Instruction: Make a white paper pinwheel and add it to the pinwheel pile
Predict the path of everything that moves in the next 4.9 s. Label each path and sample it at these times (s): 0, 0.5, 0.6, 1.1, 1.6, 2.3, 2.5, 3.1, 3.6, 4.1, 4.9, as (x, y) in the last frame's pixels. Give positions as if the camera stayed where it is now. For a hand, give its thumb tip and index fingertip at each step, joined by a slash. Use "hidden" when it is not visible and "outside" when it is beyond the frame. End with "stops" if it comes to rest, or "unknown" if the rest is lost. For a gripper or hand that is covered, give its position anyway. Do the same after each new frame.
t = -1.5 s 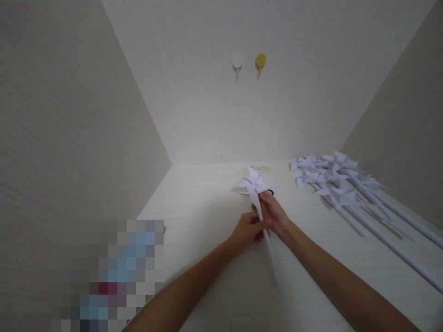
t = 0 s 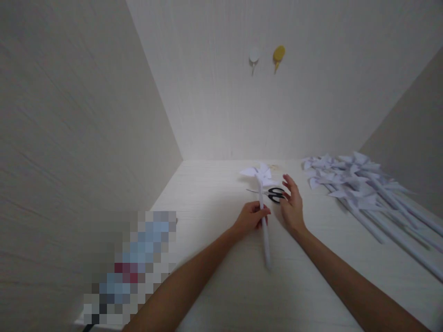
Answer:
white paper pinwheel: (263, 207) (261, 205) (261, 204) (246, 189) (307, 198) (424, 218) (425, 218) (429, 224) (429, 224) (429, 224) hidden
black-handled scissors: (271, 194) (271, 194) (271, 194) (271, 194) (271, 194) (271, 194) (271, 194) (271, 194) (269, 195) (284, 179) (294, 170)
left hand: (271, 209)/(268, 214) (270, 206)/(266, 211) (269, 205)/(266, 210) (259, 195)/(257, 200) (269, 210)/(266, 210) (268, 208)/(265, 209) (268, 208)/(265, 209) (269, 211)/(267, 214) (266, 239)/(264, 244) stops
right hand: (282, 199)/(283, 177) (276, 205)/(264, 195) (275, 205)/(265, 197) (258, 216)/(261, 215) (329, 225)/(329, 224) outside outside (442, 241)/(442, 247) (274, 203)/(270, 187) (282, 183)/(286, 182) (286, 171)/(300, 168)

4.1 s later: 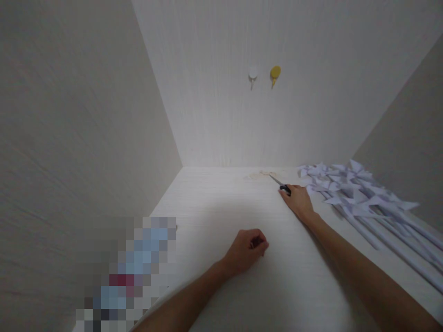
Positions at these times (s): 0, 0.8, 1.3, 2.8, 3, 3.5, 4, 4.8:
black-handled scissors: (282, 186) (292, 178) (293, 183) stops
left hand: (267, 244)/(265, 250) (267, 245)/(265, 251) (267, 262)/(269, 262) (134, 321)/(110, 293) (139, 314)/(122, 285) (136, 294)/(130, 271) (141, 292)/(133, 272) (143, 291)/(135, 274)
right hand: (280, 190)/(284, 189) (284, 178)/(297, 175) (261, 268)/(270, 279) (257, 278)/(269, 287) stops

